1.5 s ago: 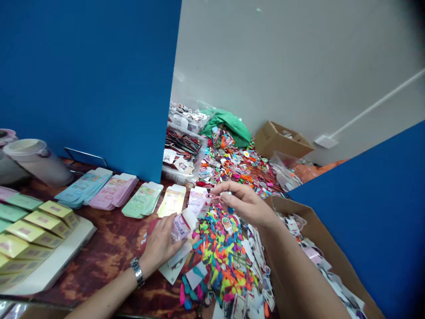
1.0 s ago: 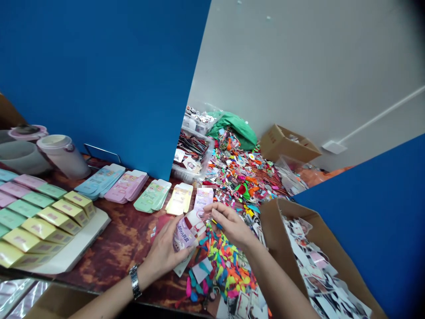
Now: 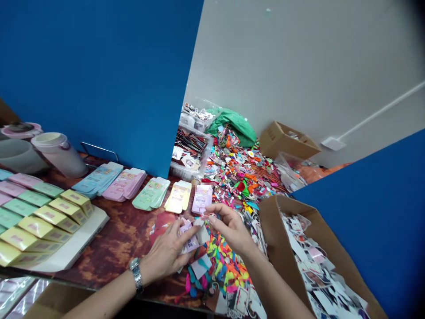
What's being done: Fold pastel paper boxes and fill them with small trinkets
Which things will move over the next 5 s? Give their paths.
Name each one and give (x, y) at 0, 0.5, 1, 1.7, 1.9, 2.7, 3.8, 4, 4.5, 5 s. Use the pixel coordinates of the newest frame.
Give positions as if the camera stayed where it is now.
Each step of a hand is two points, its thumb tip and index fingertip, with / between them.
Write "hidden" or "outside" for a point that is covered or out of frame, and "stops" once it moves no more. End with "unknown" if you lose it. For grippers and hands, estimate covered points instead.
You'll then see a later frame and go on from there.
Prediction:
purple paper box: (190, 236) (187, 234) (190, 234) (168, 245) (170, 251) (171, 267) (170, 277) (172, 270) (172, 278) (170, 275)
pink keychain trinket: (205, 220) (198, 250) (201, 241) (179, 300) (197, 260) (182, 262) (189, 252) (178, 257) hidden hidden
left hand: (190, 249)/(199, 226) (186, 244)/(193, 221) (195, 242)/(199, 232) (177, 239)/(180, 238) (174, 248)/(179, 243) (183, 265)/(187, 253) (180, 275)/(181, 244) (180, 267)/(172, 231) (173, 272)/(177, 242) (176, 269)/(178, 246)
right hand: (209, 217)/(206, 212) (200, 254)/(195, 252) (208, 242)/(205, 240) (179, 299)/(173, 291) (205, 263)/(199, 246) (189, 277)/(183, 251) (202, 251)/(198, 244) (185, 257)/(180, 254) (189, 263)/(181, 258) (188, 269)/(179, 266)

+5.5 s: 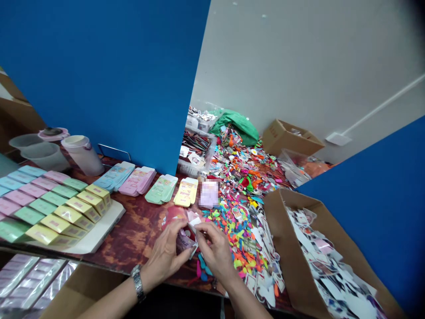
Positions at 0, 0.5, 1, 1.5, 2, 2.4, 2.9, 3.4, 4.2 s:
purple paper box: (187, 237) (186, 235) (189, 233) (190, 232) (181, 235) (127, 223) (111, 230) stops
purple paper box: (209, 193) (209, 193) (209, 193) (209, 193) (209, 193) (209, 193) (207, 193) (193, 216) (197, 224)
left hand: (187, 245)/(186, 223) (187, 240)/(187, 220) (189, 240)/(185, 212) (189, 238)/(183, 210) (183, 242)/(177, 213) (130, 226)/(122, 204) (155, 221)/(152, 200) (202, 226)/(189, 199) (189, 235)/(195, 216)
right hand: (199, 233)/(193, 230) (198, 231)/(190, 223) (199, 227)/(190, 223) (199, 228)/(194, 218) (188, 242)/(183, 222) (209, 198)/(208, 186) (213, 186)/(211, 180) (201, 210)/(195, 202) (205, 213)/(198, 214)

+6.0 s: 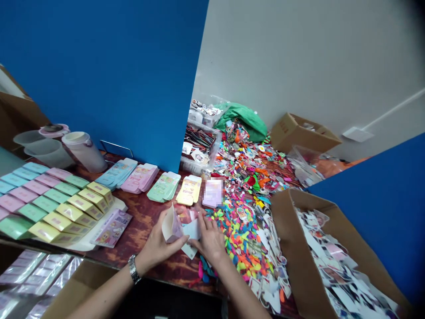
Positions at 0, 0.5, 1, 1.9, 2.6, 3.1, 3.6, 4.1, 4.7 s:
purple paper box: hidden (181, 224) (184, 225) (184, 227) (188, 229) (190, 234) (189, 232) (190, 237) (191, 229)
pale blue-white card: (191, 229) (214, 211) (192, 220) hidden hidden hidden hidden hidden hidden
small pale trinket: hidden hidden hidden hidden hidden hidden hidden (223, 224) (212, 223)
right hand: (193, 238)/(199, 212) (229, 211)/(230, 202) (200, 226)/(194, 216) (200, 239)/(201, 223) (229, 223)/(227, 218) (228, 228)/(225, 224) (223, 232)/(224, 226) (230, 226)/(226, 222) (221, 225)/(216, 221)

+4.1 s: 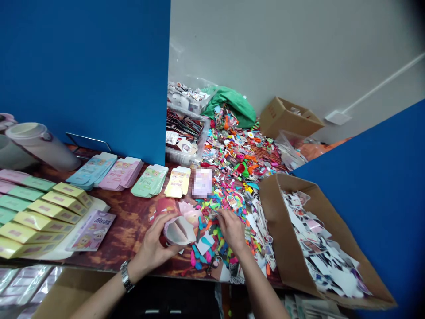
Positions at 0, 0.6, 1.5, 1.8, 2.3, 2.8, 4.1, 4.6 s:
purple paper box: (179, 231) (179, 223) (181, 219) (182, 218) (183, 215) (184, 216) (172, 218) (169, 223)
small pale trinket: (213, 214) (200, 216) hidden hidden hidden hidden hidden hidden
red trinket: hidden hidden hidden hidden (242, 169) (236, 174) (180, 214) (176, 219)
left hand: (179, 239)/(176, 216) (183, 232)/(179, 210) (180, 229)/(175, 209) (181, 228)/(174, 208) (182, 226)/(177, 206) (184, 226)/(178, 206) (179, 227)/(173, 205) (178, 229)/(171, 206)
right hand: (220, 215)/(216, 211) (209, 218)/(204, 213) (226, 183)/(223, 180) (235, 171)/(238, 168) (241, 167)/(241, 168) (239, 167)/(240, 168) (187, 216)/(184, 215) (187, 221)/(179, 214)

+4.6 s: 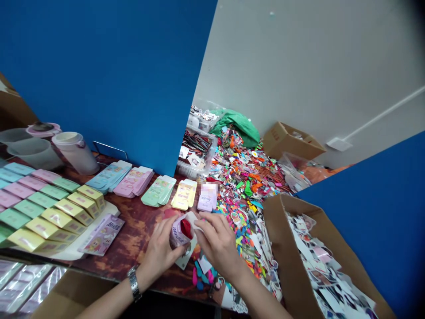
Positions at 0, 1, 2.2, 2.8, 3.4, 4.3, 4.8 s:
purple paper box: (181, 231) (186, 236) (130, 231) (116, 241) stops
purple paper box: (208, 197) (208, 197) (208, 197) (205, 200) (194, 218) (192, 227) (192, 220)
left hand: (184, 240)/(180, 216) (189, 244)/(184, 213) (133, 238)/(130, 213) (190, 228)/(184, 201) (193, 228)/(185, 203) (185, 238)/(187, 207) (191, 241)/(176, 202)
right hand: (196, 232)/(190, 224) (196, 233)/(190, 229) (207, 202)/(209, 185) (212, 191)/(211, 187) (202, 226)/(200, 217) (198, 232)/(191, 219) (207, 214)/(207, 208)

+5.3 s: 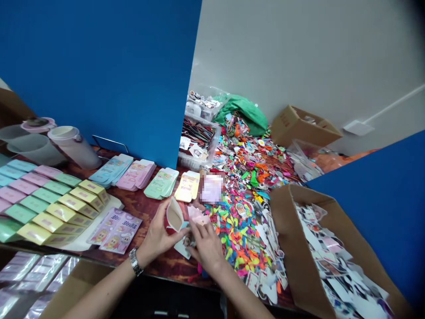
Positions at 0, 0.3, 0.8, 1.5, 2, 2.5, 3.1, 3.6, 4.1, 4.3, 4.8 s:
purple paper box: (174, 216) (176, 213) (178, 220) (193, 224) (195, 227) (198, 227) (196, 222) (200, 219) (198, 221) (194, 221) (195, 223)
pale green picture card: (185, 245) (196, 229) (204, 213) hidden hidden hidden hidden hidden hidden hidden hidden
small dark trinket: hidden hidden hidden hidden hidden (238, 204) (205, 217) hidden hidden hidden hidden
left hand: (186, 225)/(174, 199) (183, 224)/(173, 201) (187, 229)/(177, 211) (194, 234)/(189, 212) (196, 237)/(191, 214) (199, 237)/(195, 215) (196, 231)/(197, 211) (201, 231)/(197, 207) (200, 233)/(196, 208) (197, 231)/(192, 206) (195, 233)/(192, 208)
right hand: (189, 241)/(190, 220) (209, 224)/(204, 218) (214, 220)/(208, 212) (234, 207)/(232, 199) (242, 202)/(239, 198) (238, 205)/(236, 207) (207, 220)/(203, 221) (206, 229)/(204, 214) (213, 226)/(207, 213) (227, 207)/(224, 197) (237, 182)/(241, 177)

